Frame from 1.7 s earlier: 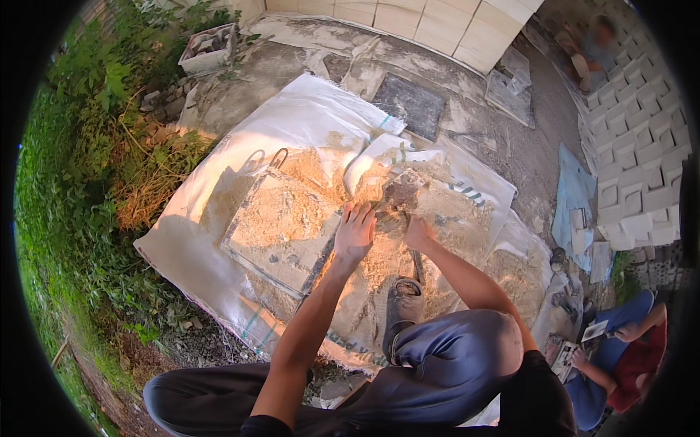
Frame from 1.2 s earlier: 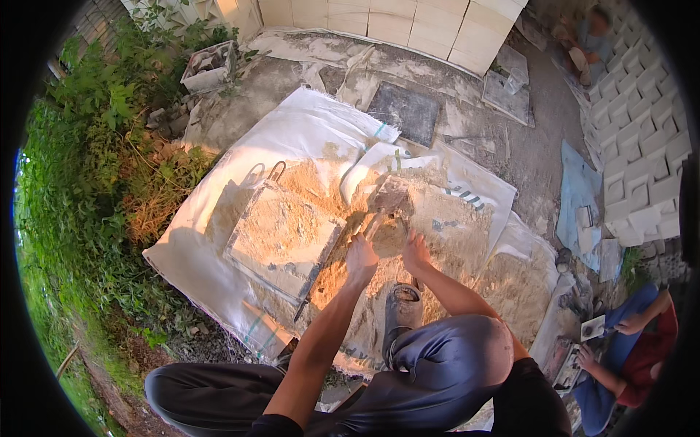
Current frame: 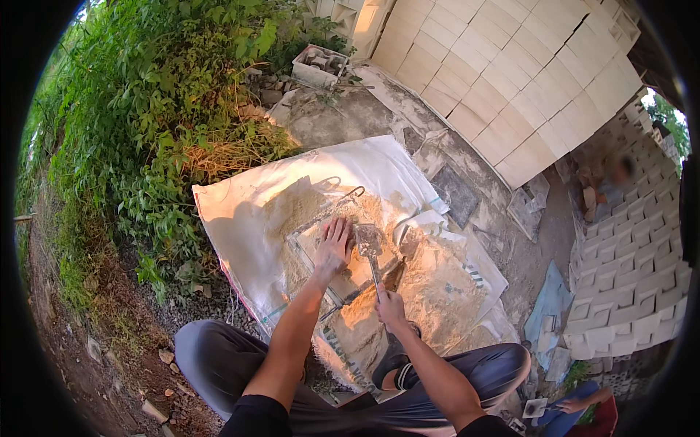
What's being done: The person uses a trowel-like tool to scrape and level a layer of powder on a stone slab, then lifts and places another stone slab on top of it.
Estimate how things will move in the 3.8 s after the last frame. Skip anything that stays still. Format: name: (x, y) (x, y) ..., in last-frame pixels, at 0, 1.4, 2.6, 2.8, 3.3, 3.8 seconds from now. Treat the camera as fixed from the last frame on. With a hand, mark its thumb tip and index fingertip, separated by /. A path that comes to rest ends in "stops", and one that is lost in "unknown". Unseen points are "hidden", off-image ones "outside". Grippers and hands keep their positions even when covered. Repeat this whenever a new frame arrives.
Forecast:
long-handled flat tamping paddle: (371, 252) (353, 253) (362, 246) (352, 253) (338, 265) (358, 278)
left hand: (350, 241)/(343, 221) (321, 236)/(310, 219) (308, 234)/(298, 220) (299, 240)/(291, 227) (294, 260)/(301, 258) (320, 256)/(303, 240)
right hand: (379, 285)/(378, 302) (367, 285)/(365, 303) (371, 275)/(370, 296) (368, 283)/(364, 304) (355, 291)/(360, 312) (379, 303)/(382, 324)

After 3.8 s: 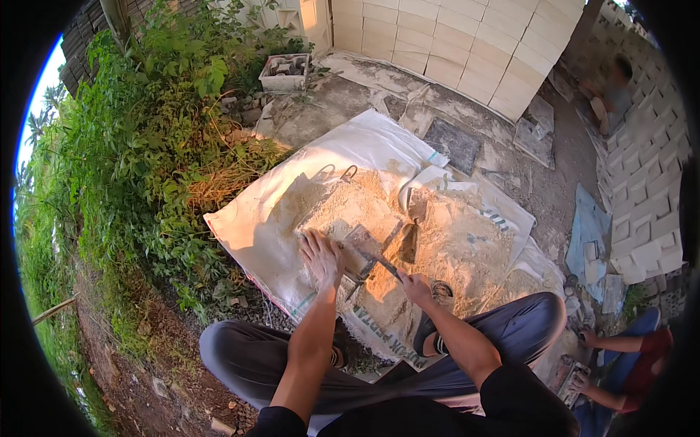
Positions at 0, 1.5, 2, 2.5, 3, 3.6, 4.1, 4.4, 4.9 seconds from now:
long-handled flat tamping paddle: (372, 252) (440, 238) stops
rectangular metal trowel: hidden (515, 321) (504, 316) (475, 319) (394, 210) (327, 217) (330, 223) (332, 225) (337, 230)
left hand: (331, 241)/(312, 232) (492, 295)/(487, 296) (501, 300)/(496, 303) (480, 307)/(481, 299) (381, 180)/(372, 167) (322, 225)/(307, 214) (329, 229)/(308, 218) (332, 230)/(312, 219) (337, 234)/(317, 224)
right hand: (400, 271)/(410, 291) (523, 320)/(521, 321) (509, 326)/(515, 322) (493, 325)/(493, 323) (423, 228)/(421, 212) (335, 242)/(336, 226) (342, 253)/(346, 233) (341, 252)/(352, 238) (351, 255)/(361, 245)

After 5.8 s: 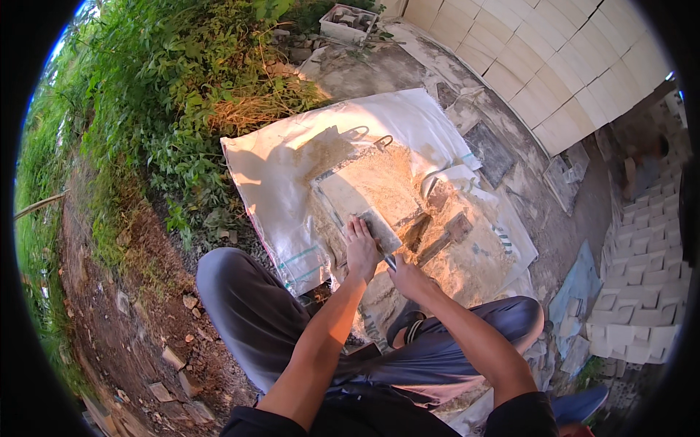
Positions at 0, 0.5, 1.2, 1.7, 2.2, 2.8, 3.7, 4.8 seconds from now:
rectangular metal trowel: (378, 233) (396, 252) (373, 167) (384, 190) (403, 225) (431, 228) (414, 194) (370, 175)
left hand: (375, 237)/(359, 220) (392, 259)/(375, 242) (365, 175)/(352, 154) unknown
right hand: (389, 268)/(400, 257) (405, 289)/(415, 278) (378, 188)/(389, 187) (390, 219)/(401, 214) (411, 258)/(421, 256) (439, 260)/(448, 254) (424, 223)/(432, 226) (372, 196)/(385, 202)

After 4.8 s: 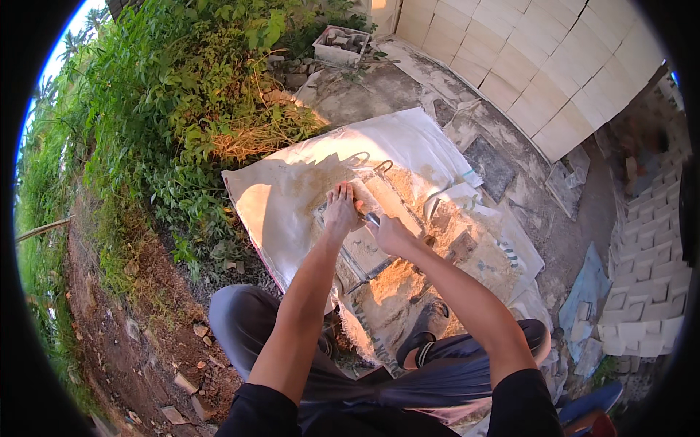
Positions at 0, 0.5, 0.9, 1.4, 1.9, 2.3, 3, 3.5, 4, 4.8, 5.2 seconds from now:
rectangular metal trowel: (365, 202) (374, 223) (397, 252) (406, 263) (350, 238) (379, 269) (409, 232) (377, 189) (403, 220) (403, 209) (372, 204)
left hand: (361, 206)/(346, 186) (370, 226)/(355, 208) (392, 257)/(377, 238) (398, 263)/(387, 243) (349, 230)/(336, 211) (372, 270)/(359, 251) (361, 267)/(350, 248) (378, 194)/(359, 172) (400, 231)/(377, 205) (400, 216)/(382, 193) (377, 213)/(357, 192)
right hand: (368, 225)/(382, 229) (382, 255)/(394, 255) (405, 287)/(417, 285) (412, 298)/(424, 296) (354, 262)/(369, 260) (382, 303)/(396, 299) (413, 272)/(421, 278) (386, 210)/(397, 216) (409, 249)/(419, 252) (409, 241)/(420, 245) (380, 230)/(393, 234)

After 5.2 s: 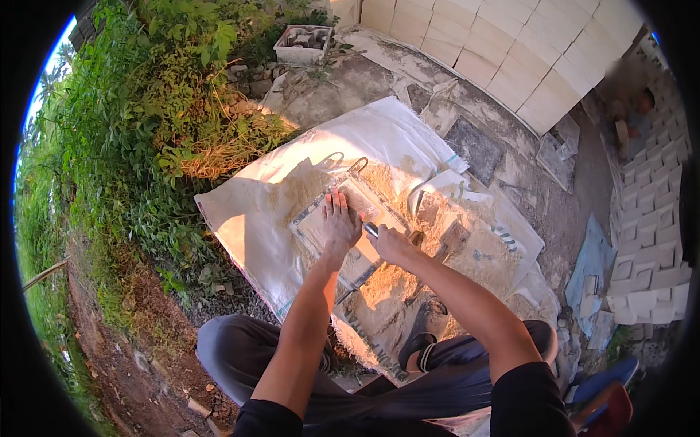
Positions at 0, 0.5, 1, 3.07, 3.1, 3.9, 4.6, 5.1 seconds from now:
rectangular metal trowel: (358, 206) (399, 248) (427, 263) (376, 190) (380, 187) (429, 236) (432, 240) (426, 215)
left hand: (364, 215)/(342, 196) (402, 257)/(379, 237) (408, 287)/(400, 272) (358, 283)/(352, 260) (358, 282)/(353, 260) (397, 272)/(400, 253) (408, 276)/(406, 269) (346, 248)/(346, 242)
right hand: (368, 234)/(383, 236) (411, 282)/(425, 279) (441, 288)/(455, 289) (396, 222)/(409, 228) (399, 222)/(411, 228) (427, 270)/(436, 271) (429, 276)/(437, 275) (425, 245)/(427, 255)

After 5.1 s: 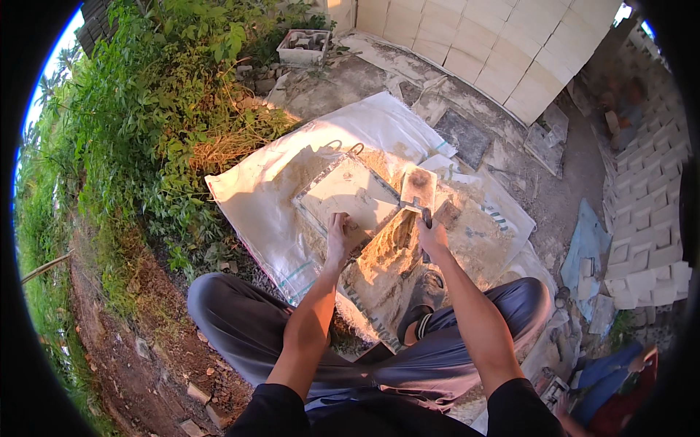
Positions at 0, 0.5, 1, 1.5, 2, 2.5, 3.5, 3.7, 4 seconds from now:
rectangular metal trowel: (419, 190) (399, 179) (382, 188) (396, 181) (398, 197) (397, 194) (382, 194) (387, 195) (394, 192)
left hand: (347, 222)/(347, 216) (355, 238)/(340, 219) (350, 236)/(336, 216) unknown
right hand: (419, 217)/(422, 227) (409, 214)/(417, 226) (394, 216)/(403, 227) (404, 210)/(411, 222) (404, 222)/(412, 228) (405, 220)/(414, 228) (395, 222)/(405, 228) (397, 222)/(406, 227) (403, 221)/(411, 221)

